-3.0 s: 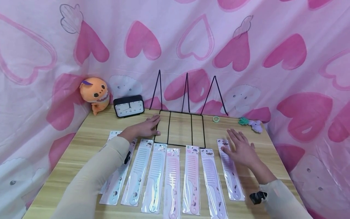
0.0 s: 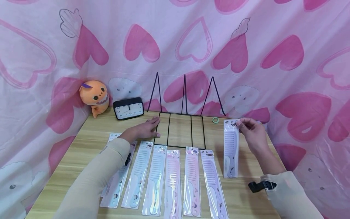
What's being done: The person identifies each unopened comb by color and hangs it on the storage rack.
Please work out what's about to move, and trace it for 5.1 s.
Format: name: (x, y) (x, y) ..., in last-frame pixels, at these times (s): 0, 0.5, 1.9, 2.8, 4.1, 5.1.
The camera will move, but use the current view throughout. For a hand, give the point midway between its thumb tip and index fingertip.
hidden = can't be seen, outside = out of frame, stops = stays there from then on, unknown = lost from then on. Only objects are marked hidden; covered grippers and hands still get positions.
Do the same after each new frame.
purple packaged comb: (231, 149) (227, 144) (218, 137) (215, 130) (209, 109) (207, 106)
right hand: (238, 123) (236, 121) (232, 116) (229, 108) (223, 87) (224, 110)

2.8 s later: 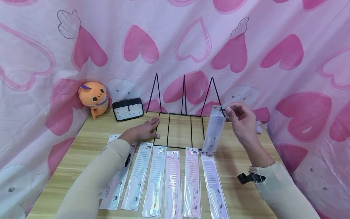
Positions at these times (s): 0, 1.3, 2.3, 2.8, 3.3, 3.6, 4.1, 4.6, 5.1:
purple packaged comb: (214, 130) (208, 109) (206, 107) stops
purple packaged comb: (214, 185) (214, 185) (214, 185) (214, 185) (214, 185) (214, 185) (214, 184) (214, 181) (214, 173)
right hand: (228, 108) (222, 87) (223, 110) (219, 137) (214, 154) (212, 155) (213, 155) (215, 150) (221, 142)

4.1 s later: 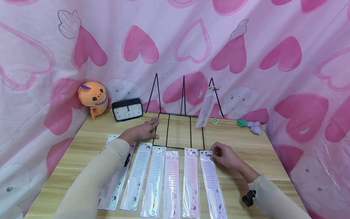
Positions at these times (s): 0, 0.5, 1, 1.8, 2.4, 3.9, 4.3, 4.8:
purple packaged comb: (213, 184) (213, 181) (213, 173) (217, 143) (216, 138) (208, 113) stops
right hand: (212, 155) (214, 151) (220, 143) (235, 124) (232, 116) (223, 92) (223, 92) (224, 107)

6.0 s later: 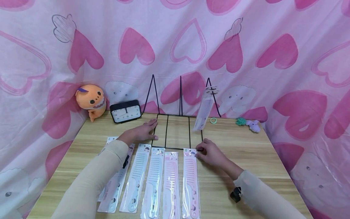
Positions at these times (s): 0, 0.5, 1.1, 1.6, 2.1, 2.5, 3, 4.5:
pink packaged comb: (190, 183) (190, 183) (191, 180) (190, 176) (189, 170) (187, 159) (181, 147) (177, 120)
right hand: (197, 153) (197, 153) (198, 150) (199, 144) (198, 140) (197, 134) (193, 124) (189, 101)

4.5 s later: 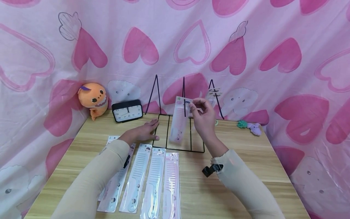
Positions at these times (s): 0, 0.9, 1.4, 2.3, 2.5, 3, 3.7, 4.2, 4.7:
pink packaged comb: (179, 121) (180, 113) (180, 109) stops
right hand: (192, 102) (192, 96) (194, 101) (192, 135) (189, 142) (179, 156) (177, 157) stops

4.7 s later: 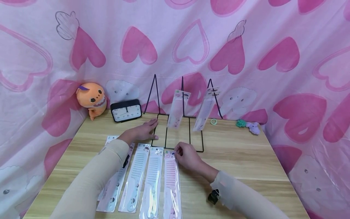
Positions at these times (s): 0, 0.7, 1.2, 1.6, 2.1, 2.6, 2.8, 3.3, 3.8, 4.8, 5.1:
pink packaged comb: (172, 185) (175, 176) (176, 168) (180, 163) (181, 148) (180, 144) (180, 144) (181, 141) (180, 133) (179, 120) (179, 119)
right hand: (175, 154) (179, 144) (182, 138) (185, 131) (190, 122) (190, 118) (191, 118) (191, 116) (190, 112) (189, 99) (189, 98)

